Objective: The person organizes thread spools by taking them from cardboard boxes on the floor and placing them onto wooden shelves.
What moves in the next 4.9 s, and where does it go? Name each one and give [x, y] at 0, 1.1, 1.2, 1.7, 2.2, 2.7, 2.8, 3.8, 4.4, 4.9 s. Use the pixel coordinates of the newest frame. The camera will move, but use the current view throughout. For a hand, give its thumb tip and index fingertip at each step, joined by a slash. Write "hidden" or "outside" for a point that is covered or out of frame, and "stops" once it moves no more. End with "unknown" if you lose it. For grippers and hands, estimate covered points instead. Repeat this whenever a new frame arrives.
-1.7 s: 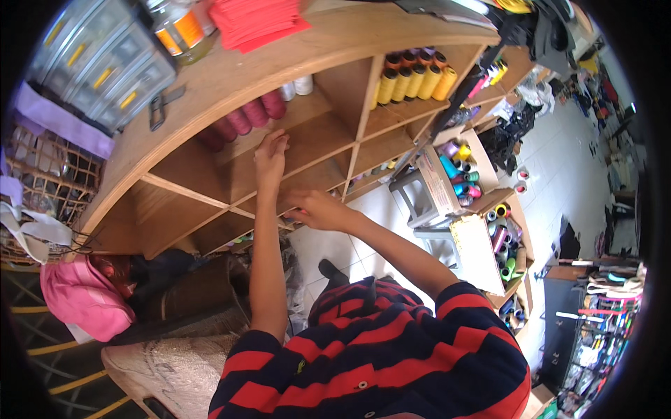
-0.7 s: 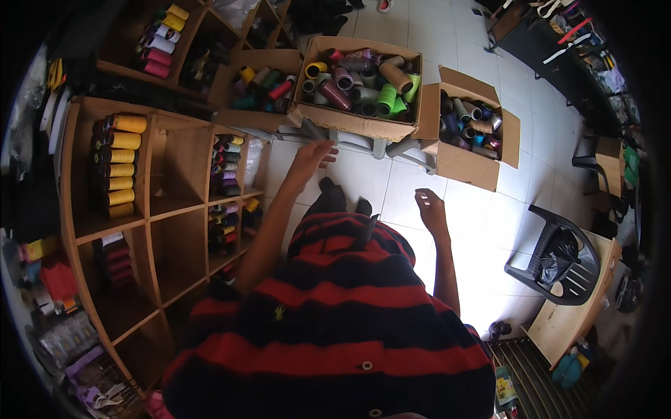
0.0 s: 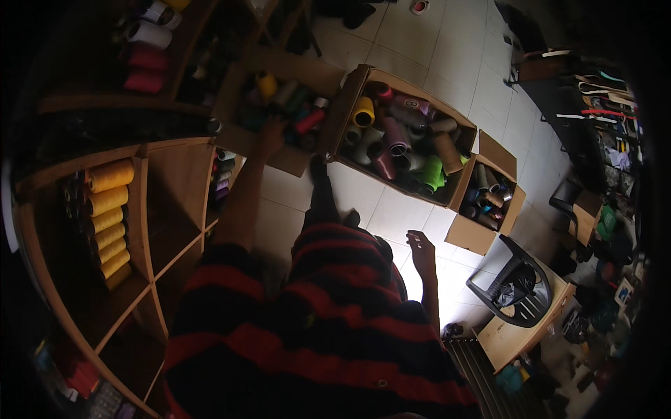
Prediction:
maroon thread spool: hidden [270, 112] [263, 110] [236, 193] [230, 318] [136, 333] [133, 331] [110, 291] [116, 306] [116, 306]
left hand: [278, 132]/[286, 119] [259, 115]/[245, 108] [249, 111]/[240, 104] [204, 180]/[222, 168] [201, 317]/[206, 298] [150, 326]/[143, 318] [150, 324]/[142, 317] [149, 308]/[146, 307] [156, 308]/[150, 305] [264, 266]/[262, 253]
right hand: [410, 237]/[410, 232] [395, 207]/[394, 204] [395, 204]/[394, 200] [371, 173]/[366, 170] [246, 306]/[227, 291] [148, 321]/[134, 308] [144, 318]/[131, 305] [120, 274]/[109, 266] [178, 308]/[165, 300] [329, 271]/[328, 263]

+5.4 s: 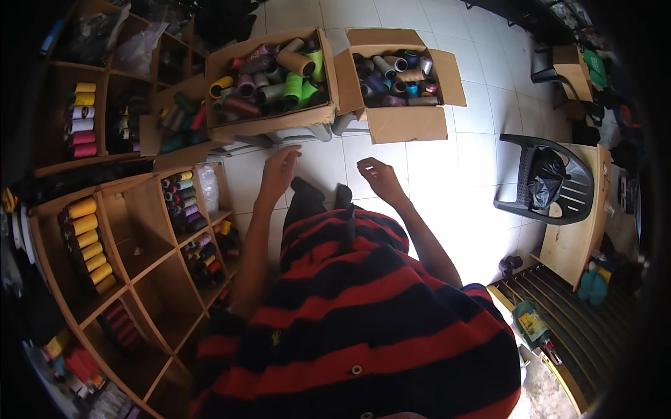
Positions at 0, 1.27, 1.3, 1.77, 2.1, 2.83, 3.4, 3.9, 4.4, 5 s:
plum thread spool: hidden [323, 87] [325, 88] [335, 97] [320, 96] [268, 220] [176, 364] [142, 351] [131, 327] [131, 327]
left hand: [294, 155]/[298, 148] [302, 105]/[316, 104] [305, 107]/[319, 106] [326, 108]/[321, 104] [322, 112]/[311, 102] [296, 223]/[271, 219] [186, 360]/[181, 361] [147, 345]/[147, 351] [138, 321]/[137, 330] [137, 320]/[139, 332]
right hand: [360, 170]/[359, 164] [332, 91]/[326, 71] [333, 92]/[327, 72] [337, 93]/[334, 83] [324, 94]/[316, 78] [268, 224]/[237, 210] [223, 337]/[214, 333] [185, 315]/[184, 313] [170, 306]/[170, 303] [170, 303]/[171, 301]

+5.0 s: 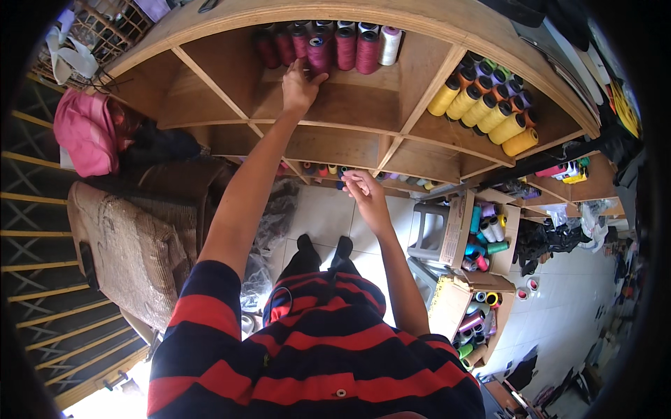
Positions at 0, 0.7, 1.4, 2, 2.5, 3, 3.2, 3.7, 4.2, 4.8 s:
plum thread spool: [319, 53] [369, 177] [393, 334] [435, 371] [476, 327] [479, 330] [481, 331] stops
lilac thread spool with label: hidden hidden hidden hidden hidden hidden hidden [419, 402] [433, 402] [466, 371]
near-black thread spool: hidden hidden hidden hidden hidden hidden hidden [429, 384] [428, 381] [480, 356]
left hand: [327, 74]/[306, 62] [349, 177]/[367, 170] [384, 338]/[390, 329] [434, 376]/[439, 367] [468, 325]/[482, 328] [474, 337]/[480, 340] [455, 368]/[461, 370] [427, 375]/[436, 376] [426, 373]/[436, 372] [477, 348]/[482, 342]
right hand: [348, 181]/[346, 174] [386, 195]/[381, 181] [404, 340]/[401, 331] [429, 391]/[431, 382] [413, 388]/[411, 382] [421, 388]/[422, 386] [408, 386]/[416, 383] [417, 406]/[422, 406] [430, 412]/[429, 408] [458, 384]/[461, 380]

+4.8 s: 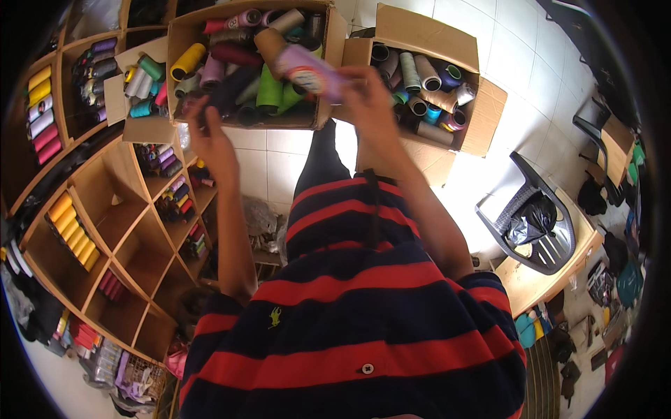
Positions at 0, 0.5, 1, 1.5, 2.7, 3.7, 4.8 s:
lilac thread spool with label: [310, 73] [240, 86] stops
navy blue thread spool: hidden hidden hidden hidden [453, 136] [451, 119] [408, 265]
crimson thread spool: hidden hidden hidden hidden hidden [386, 92] [195, 242]
left hand: [216, 106]/[209, 96] [228, 109]/[215, 98] [288, 110]/[280, 98] [405, 90]/[410, 66] [415, 99]/[424, 97] [390, 100]/[377, 79] [202, 250]/[199, 235]
right hand: [342, 88]/[342, 75] [324, 95]/[330, 90] [418, 100]/[426, 81] [424, 122]/[428, 107] [456, 160]/[467, 151] [451, 146]/[455, 139] [217, 250]/[192, 233]

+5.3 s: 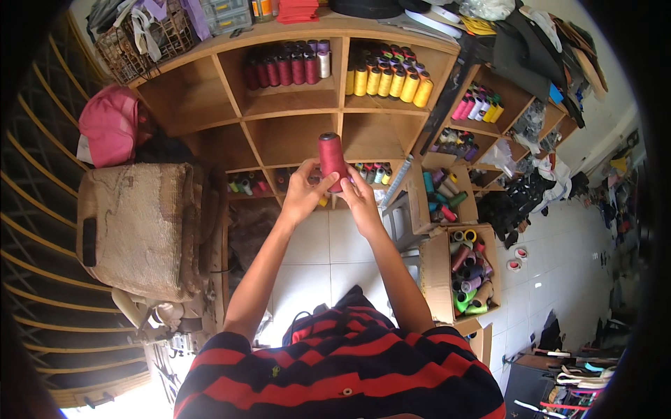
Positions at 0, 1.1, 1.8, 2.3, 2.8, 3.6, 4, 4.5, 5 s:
maroon thread spool: [311, 69] [311, 69] hidden hidden [287, 72] [313, 72] stops
crimson thread spool: [332, 160] [325, 72] [327, 75] [323, 75] [314, 77] [326, 71] stops
left hand: [339, 174]/[330, 164] [326, 88]/[316, 82] [313, 82]/[312, 71] [313, 78]/[311, 66] [286, 84]/[276, 78] [322, 76]/[318, 58] [310, 75]/[310, 62] [307, 68]/[307, 59] [300, 70]/[299, 60]
right hand: [343, 181]/[344, 164] [328, 120]/[325, 118] [326, 93]/[331, 88] [319, 88]/[332, 82] [314, 90]/[324, 83] [319, 107]/[322, 101] [312, 101]/[323, 90] [313, 100]/[321, 90] [318, 109]/[321, 97]

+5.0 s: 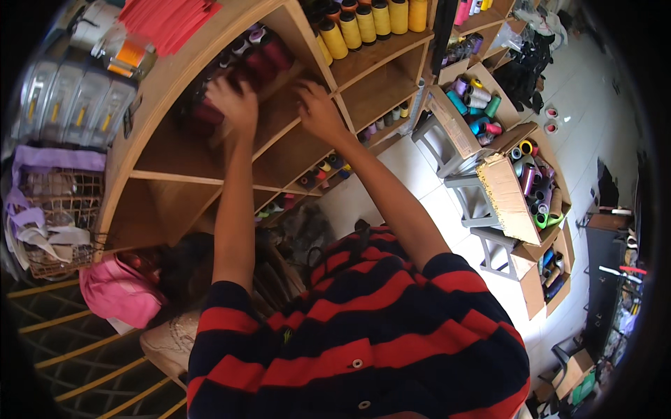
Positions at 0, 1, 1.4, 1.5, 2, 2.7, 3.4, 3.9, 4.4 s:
left hand: [240, 76]/[229, 67] [351, 119]/[344, 104] [502, 217]/[497, 194] [527, 235]/[522, 213] [559, 289]/[560, 271] [531, 185]/[531, 168] [533, 224]/[540, 209] [530, 262]/[534, 258] [550, 264]/[547, 257]
right hand: [300, 107]/[293, 90] [363, 163]/[359, 149] [499, 209]/[486, 189] [526, 237]/[513, 214] [561, 279]/[554, 258] [557, 256]/[547, 247] [532, 267]/[537, 261] [539, 253]/[543, 248] [541, 272]/[539, 265]

